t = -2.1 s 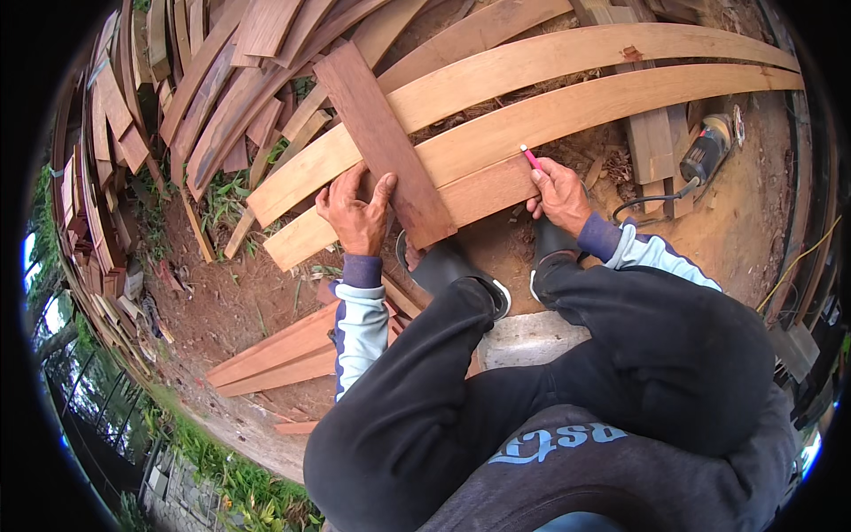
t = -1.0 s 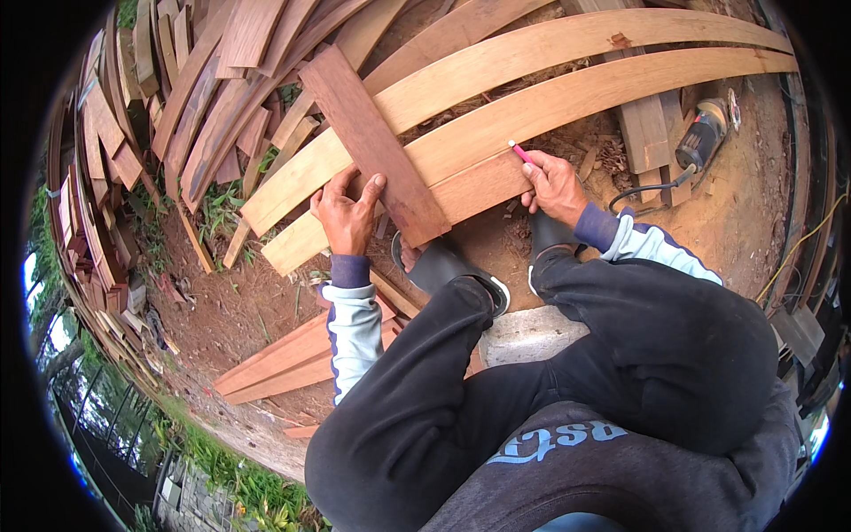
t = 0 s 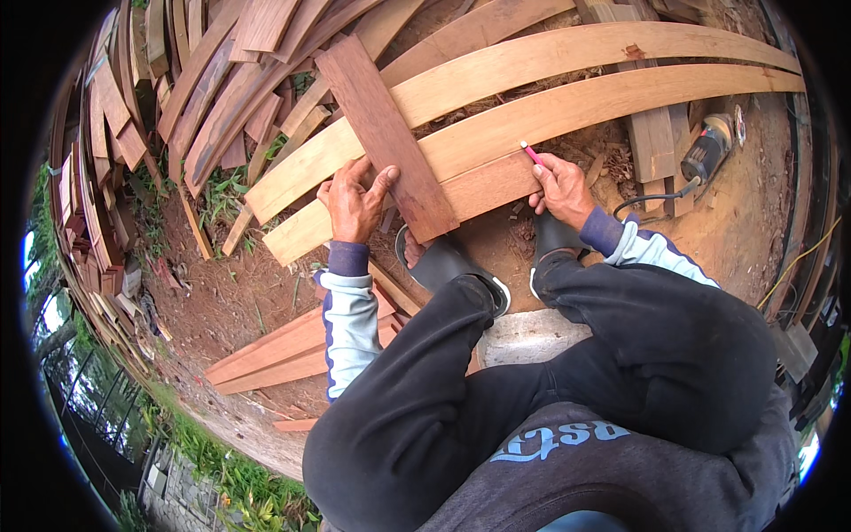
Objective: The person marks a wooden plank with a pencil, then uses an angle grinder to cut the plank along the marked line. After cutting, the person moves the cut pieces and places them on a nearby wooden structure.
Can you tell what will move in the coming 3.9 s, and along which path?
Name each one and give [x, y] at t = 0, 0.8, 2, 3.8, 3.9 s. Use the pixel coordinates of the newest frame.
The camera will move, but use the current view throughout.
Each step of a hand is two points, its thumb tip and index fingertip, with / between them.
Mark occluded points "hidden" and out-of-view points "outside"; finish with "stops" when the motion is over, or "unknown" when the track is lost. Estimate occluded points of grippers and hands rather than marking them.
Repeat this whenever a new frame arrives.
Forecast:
pink pencil: [533, 156] [464, 134] [449, 161] [445, 141] [445, 141]
right hand: [533, 167]/[525, 168] [453, 143]/[445, 143] [449, 167]/[434, 157] [443, 149]/[432, 141] [443, 149]/[431, 141]

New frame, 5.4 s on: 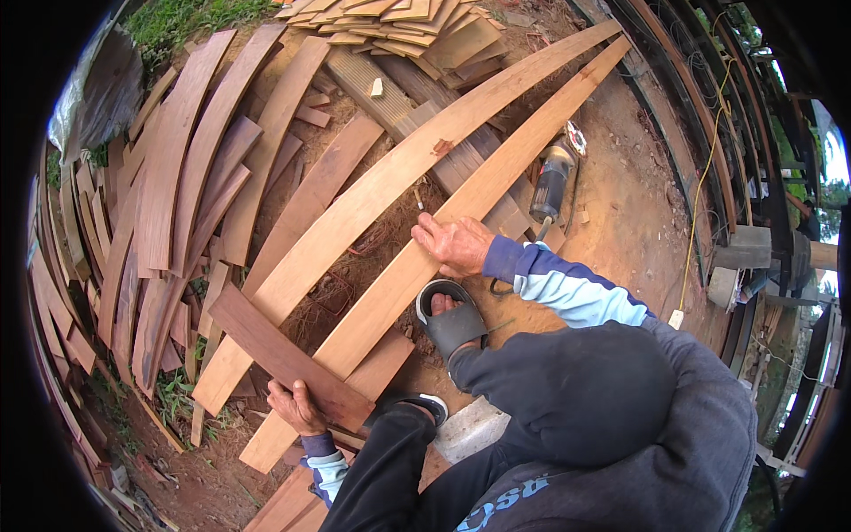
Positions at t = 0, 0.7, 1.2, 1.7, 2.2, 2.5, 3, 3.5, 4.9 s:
L-shaped wooden try square: [307, 374] [317, 367] [280, 358] [280, 293] [277, 294] [275, 303] stops
pink pencil: [420, 203] [419, 323] [411, 308] [377, 239] [377, 238] [373, 250] [372, 243] stops
long plain pale plank: [432, 246] [381, 304] stops
left hand: [299, 375]/[289, 371] [284, 359]/[285, 352] [254, 345]/[250, 326] [259, 278]/[252, 281] [258, 278]/[249, 278] [256, 285]/[250, 285] [263, 288]/[253, 288] [270, 287]/[262, 288] [268, 289]/[259, 292]
right hand: [447, 257]/[426, 227] [409, 336]/[407, 316] [386, 322]/[397, 306] [362, 254]/[377, 238] [359, 254]/[375, 246] [358, 264]/[372, 262] [357, 259]/[369, 256] [366, 258]/[374, 251] [359, 257]/[375, 253]

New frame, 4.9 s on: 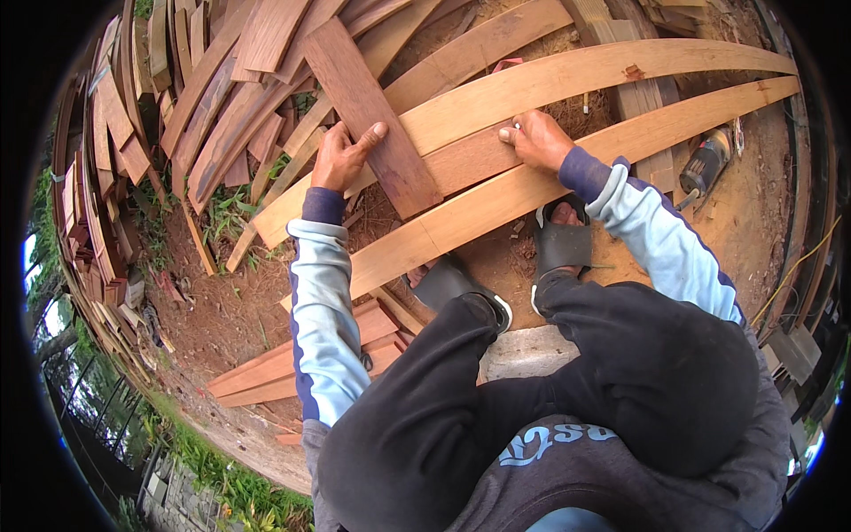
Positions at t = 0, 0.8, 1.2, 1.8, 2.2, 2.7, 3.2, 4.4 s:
pink pencil: [519, 126] [522, 127] [526, 127] [526, 123] [528, 123] [526, 124] [539, 122] [533, 126]
right hand: [499, 133]/[515, 137] [502, 134]/[516, 135] [505, 132]/[524, 138] [505, 127]/[522, 132] [505, 124]/[518, 135] [504, 124]/[518, 137] [521, 124]/[532, 129] [517, 135]/[535, 136]

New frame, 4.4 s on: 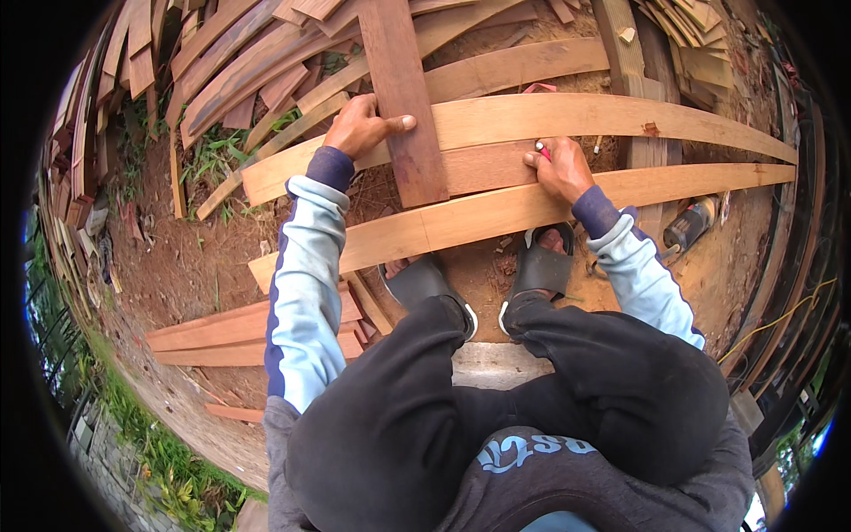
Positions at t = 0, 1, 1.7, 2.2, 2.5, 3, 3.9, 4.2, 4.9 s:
L-shaped wooden try square: [412, 132] [414, 131] [412, 131] [409, 132] [414, 128] [418, 128] [416, 131] [417, 130] [426, 119]
pink pencil: [544, 152] [546, 151] [543, 149] [551, 131] [481, 111] [458, 106] [459, 112] [456, 108] [560, 151]
left hand: [411, 122]/[397, 109] [412, 121]/[398, 111] [411, 122]/[395, 109] [411, 124]/[395, 113] [412, 124]/[394, 113] [415, 123]/[394, 114] [414, 122]/[395, 113] [414, 123]/[392, 115] [415, 82]/[411, 95]
right hand: [527, 155]/[543, 161] [526, 155]/[542, 159] [523, 154]/[539, 156] [527, 120]/[530, 135] [473, 93]/[465, 114] [450, 109]/[446, 100] [453, 114]/[447, 107] [450, 113]/[446, 102] [563, 132]/[547, 131]

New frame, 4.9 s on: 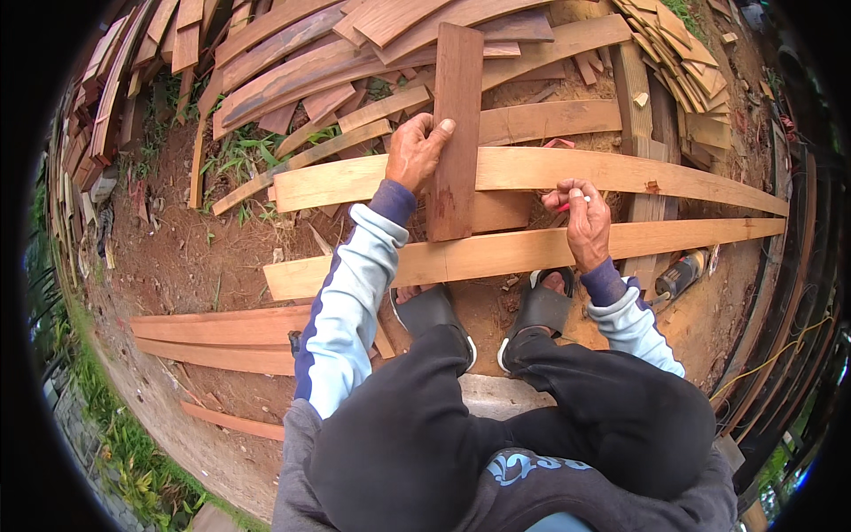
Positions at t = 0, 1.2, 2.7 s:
L-shaped wooden try square: [455, 160] [693, 446] hidden
pink pencil: [570, 203] [714, 467] hidden
left hand: [451, 124]/[443, 135] [321, 201]/[331, 195] [355, 277]/[355, 271]
right hand: [575, 187]/[560, 185] [688, 416]/[679, 416] [582, 422]/[592, 419]

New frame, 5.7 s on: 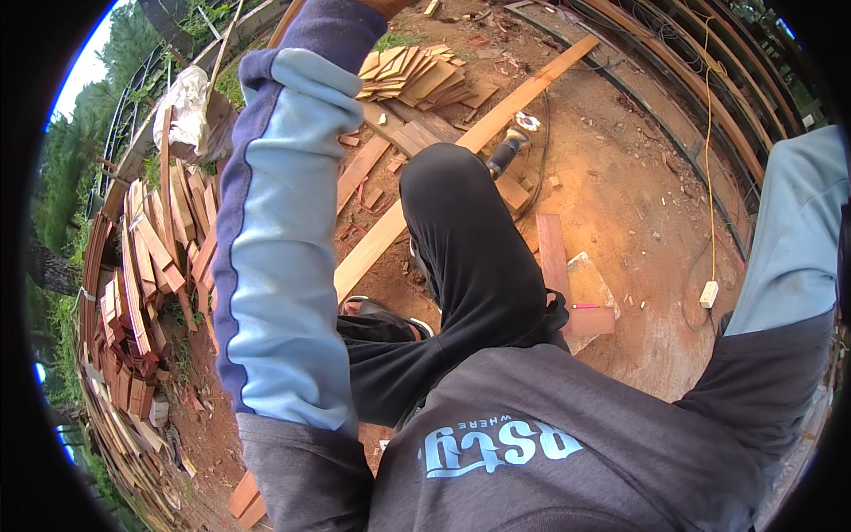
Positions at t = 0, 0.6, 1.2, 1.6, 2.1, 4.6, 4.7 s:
long pale plank with a dark knot: hidden [318, 132] [316, 186] [353, 218] [368, 241] [351, 189] [351, 189]
long plain pale plank: [459, 154] [459, 154] [459, 154] [459, 154] [359, 167] [266, 54] [316, 64]
left hand: outside [275, 236]/[229, 191] [276, 277]/[254, 245] [302, 288]/[292, 263] [307, 305]/[299, 280] [202, 138]/[163, 95] [230, 156]/[216, 100]

